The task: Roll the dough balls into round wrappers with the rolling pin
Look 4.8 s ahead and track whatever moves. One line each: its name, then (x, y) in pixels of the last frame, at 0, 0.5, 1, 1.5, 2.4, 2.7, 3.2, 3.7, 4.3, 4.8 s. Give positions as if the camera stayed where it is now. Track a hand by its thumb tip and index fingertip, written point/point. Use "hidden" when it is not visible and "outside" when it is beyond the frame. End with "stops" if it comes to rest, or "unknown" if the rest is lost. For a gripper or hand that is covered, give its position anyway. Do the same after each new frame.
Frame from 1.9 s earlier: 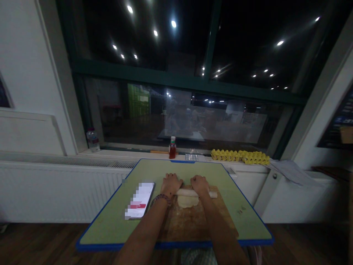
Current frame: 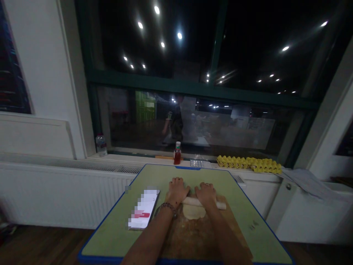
wooden rolling pin: (202, 203) (205, 213) (202, 203) (205, 208) (205, 208) (203, 201) (202, 200) (201, 201) (199, 197) (210, 195)
left hand: (188, 187)/(183, 182) (193, 198)/(194, 193) (191, 188)/(185, 180) (194, 195)/(192, 188) (194, 194)/(194, 187) (191, 187)/(187, 182) (188, 184)/(185, 182) (189, 186)/(186, 184) (187, 187)/(189, 185) (186, 189)/(184, 192)
right hand: (197, 187)/(201, 187) (198, 201)/(195, 196) (196, 189)/(200, 186) (198, 196)/(197, 191) (198, 198)/(196, 194) (197, 189)/(199, 189) (198, 186)/(200, 188) (197, 187)/(198, 188) (192, 194)/(192, 195) (207, 190)/(206, 184)

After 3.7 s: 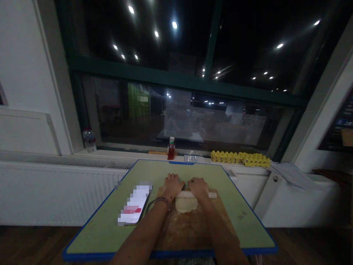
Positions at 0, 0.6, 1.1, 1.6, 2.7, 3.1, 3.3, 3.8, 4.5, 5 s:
wooden rolling pin: (194, 195) (191, 192) (203, 190) (200, 189) (193, 191) (193, 191) (191, 196) (194, 191) (193, 189) (195, 188)
flat round dough wrapper: (186, 204) (186, 204) (186, 204) (187, 203) (175, 187) (179, 186) (179, 186) (183, 193) (183, 196) (185, 197)
left hand: (182, 181)/(179, 180) (180, 182)/(181, 180) (179, 184)/(177, 187) (188, 204)/(182, 197) (177, 184)/(176, 181) (179, 183)/(180, 187) (178, 183)/(180, 185) (179, 186)/(182, 187) (178, 188)/(179, 196) (187, 190)/(186, 192)
right hand: (190, 182)/(191, 183) (184, 189)/(185, 190) (199, 184)/(198, 178) (190, 183)/(200, 180) (191, 189)/(185, 189) (196, 189)/(186, 186) (195, 191)/(184, 188) (193, 189)/(185, 188) (190, 188)/(190, 191) (189, 187)/(190, 191)

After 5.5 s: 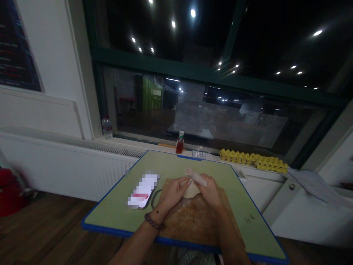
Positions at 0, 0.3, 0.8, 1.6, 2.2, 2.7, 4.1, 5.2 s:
left hand: (191, 182)/(193, 187) (193, 183)/(194, 186) (195, 185)/(192, 183) (192, 183)/(192, 190) (186, 177)/(191, 179) (184, 180)/(186, 186) (186, 180)/(188, 183) (194, 182)/(193, 182)

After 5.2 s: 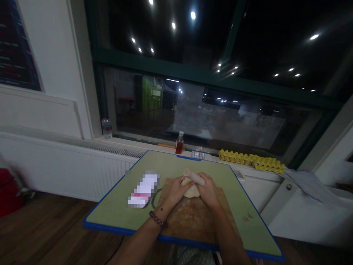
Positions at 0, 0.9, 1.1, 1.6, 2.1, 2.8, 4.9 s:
wooden rolling pin: (201, 181) (200, 180) (202, 180) (200, 181) (209, 181) (203, 196) (204, 207)
flat round dough wrapper: (191, 188) (190, 186) (190, 186) (190, 191) (193, 199) stops
left hand: (194, 182)/(193, 182) (187, 178)/(187, 183) (187, 176)/(190, 181) (192, 183)/(191, 186) (187, 182)/(187, 185) (186, 182)/(187, 180) (195, 186)/(191, 177)
right hand: (197, 181)/(194, 181) (197, 181)/(194, 182) (198, 179)/(195, 180) (196, 180)/(194, 180) (201, 175)/(211, 164) (198, 186)/(196, 182) (200, 189)/(199, 183)

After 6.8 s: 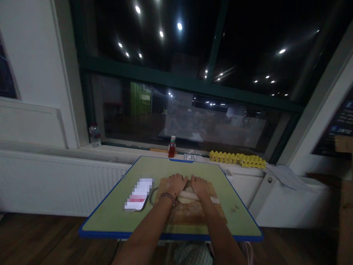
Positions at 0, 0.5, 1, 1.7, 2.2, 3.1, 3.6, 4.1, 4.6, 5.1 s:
left hand: (187, 177)/(182, 182) (186, 172)/(182, 177) (186, 172)/(183, 175) (184, 177)/(182, 180) (184, 181)/(181, 183) (188, 185)/(185, 184) (186, 183)/(183, 179) (186, 179)/(182, 177) (185, 177)/(181, 175) (185, 180)/(182, 177)

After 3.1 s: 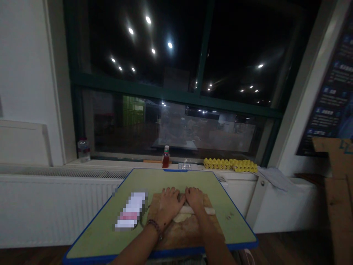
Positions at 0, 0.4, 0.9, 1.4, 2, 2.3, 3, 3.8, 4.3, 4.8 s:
wooden rolling pin: (190, 210) (190, 209) (191, 206) (191, 205) (191, 206) (191, 206) (190, 206) (191, 208) (189, 212) (186, 217)
left hand: (183, 196)/(179, 195) (181, 194)/(178, 190) (180, 190)/(176, 188) (179, 188)/(176, 186) (180, 191)/(176, 188) (180, 191)/(176, 187) (180, 192)/(176, 189) (182, 198)/(181, 198) (182, 205)/(183, 201) (179, 222)/(183, 210)
right hand: (188, 188)/(189, 193) (185, 188)/(183, 191) (189, 184)/(190, 187) (189, 182)/(190, 186) (190, 187)/(191, 189) (193, 186)/(193, 188) (193, 184)/(193, 185) (189, 191)/(189, 194) (189, 203)/(186, 200) (193, 212)/(191, 203)

